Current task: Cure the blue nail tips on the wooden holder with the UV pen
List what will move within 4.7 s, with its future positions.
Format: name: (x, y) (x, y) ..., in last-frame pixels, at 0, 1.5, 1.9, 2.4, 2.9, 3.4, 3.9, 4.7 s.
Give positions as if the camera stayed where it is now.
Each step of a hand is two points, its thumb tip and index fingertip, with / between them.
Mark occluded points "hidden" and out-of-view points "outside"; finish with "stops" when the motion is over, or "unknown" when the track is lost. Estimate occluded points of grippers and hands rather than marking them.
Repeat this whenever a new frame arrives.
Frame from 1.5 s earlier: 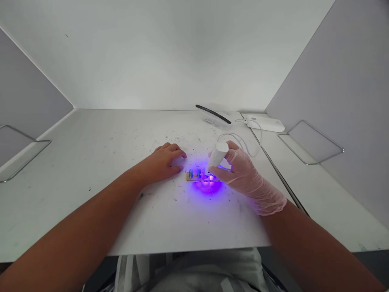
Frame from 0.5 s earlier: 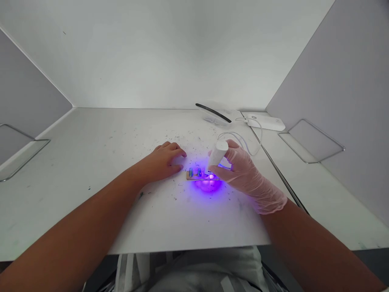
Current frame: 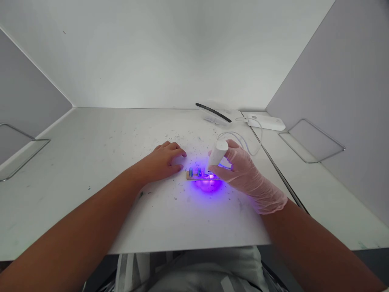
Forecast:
left hand: (180, 165)/(185, 160) (181, 165)/(185, 159) (181, 165)/(185, 159) (181, 165)/(185, 159) (180, 165)/(185, 159) (180, 165)/(186, 157) (178, 166)/(186, 156) (165, 154)/(176, 145)

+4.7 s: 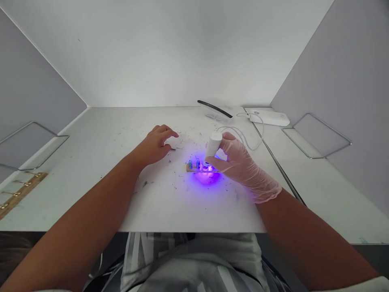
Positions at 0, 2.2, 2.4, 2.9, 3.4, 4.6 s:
wooden holder with clear pegs: (21, 194) (21, 194) (21, 194) (18, 198) (44, 185) (187, 136)
left hand: (167, 148)/(177, 140) (1, 221)/outside (27, 213)/outside (25, 208)/outside (39, 198)/(25, 204) (181, 139)/(175, 138)

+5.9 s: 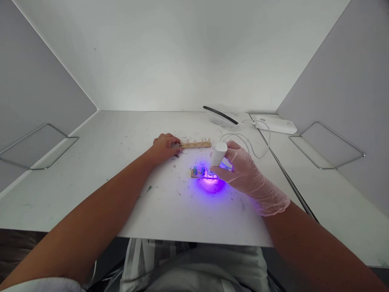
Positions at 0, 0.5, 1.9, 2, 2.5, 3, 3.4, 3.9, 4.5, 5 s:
white UV pen: (218, 156) (218, 156) (218, 155) (219, 155) (218, 152) (220, 151) (221, 152) (223, 150) (226, 153) (228, 153)
left hand: (181, 149)/(181, 147) (182, 148)/(181, 147) (181, 148)/(180, 146) (182, 148)/(181, 146) (173, 147)/(176, 133) (193, 176)/(196, 167) (192, 178)/(193, 172) (191, 178)/(189, 175) (192, 185)/(186, 168) (188, 192)/(180, 168)
right hand: (211, 166)/(215, 168) (212, 166)/(215, 167) (212, 165)/(216, 167) (213, 164)/(217, 167) (214, 163)/(216, 166) (214, 160)/(217, 162) (216, 161)/(218, 164) (217, 160)/(217, 161) (216, 161)/(217, 159) (216, 161)/(216, 158)

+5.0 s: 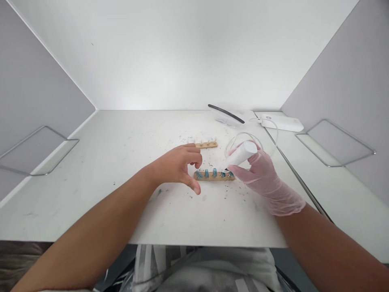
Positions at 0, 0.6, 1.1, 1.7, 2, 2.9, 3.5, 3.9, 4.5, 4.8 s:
white UV pen: (241, 154) (244, 151) (251, 161) (249, 156) (248, 147) (244, 156) (244, 156) (243, 158) (246, 161) (246, 163)
left hand: (205, 196)/(191, 170) (202, 191)/(188, 166) (196, 190)/(187, 166) (199, 187)/(188, 167) (197, 185)/(188, 167) (198, 178)/(190, 162) (197, 174)/(190, 161) (195, 175)/(189, 161) (198, 174)/(190, 161) (199, 172)/(190, 160)
right hand: (228, 162)/(229, 159) (232, 160)/(235, 159) (236, 167)/(238, 165) (236, 164)/(236, 159) (235, 157)/(236, 154) (232, 167)/(235, 166) (231, 165)/(234, 162) (231, 166)/(236, 163) (232, 167)/(235, 164) (233, 169)/(234, 167)

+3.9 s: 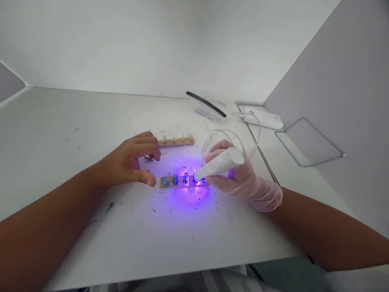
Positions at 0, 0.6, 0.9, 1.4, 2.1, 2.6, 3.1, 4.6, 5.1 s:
left hand: (155, 186)/(154, 165) (158, 187)/(154, 165) (159, 184)/(155, 163) (159, 185)/(154, 164) (160, 184)/(154, 165) (160, 182)/(154, 164) (164, 179)/(155, 164) (160, 192)/(157, 184) (160, 190)/(155, 185)

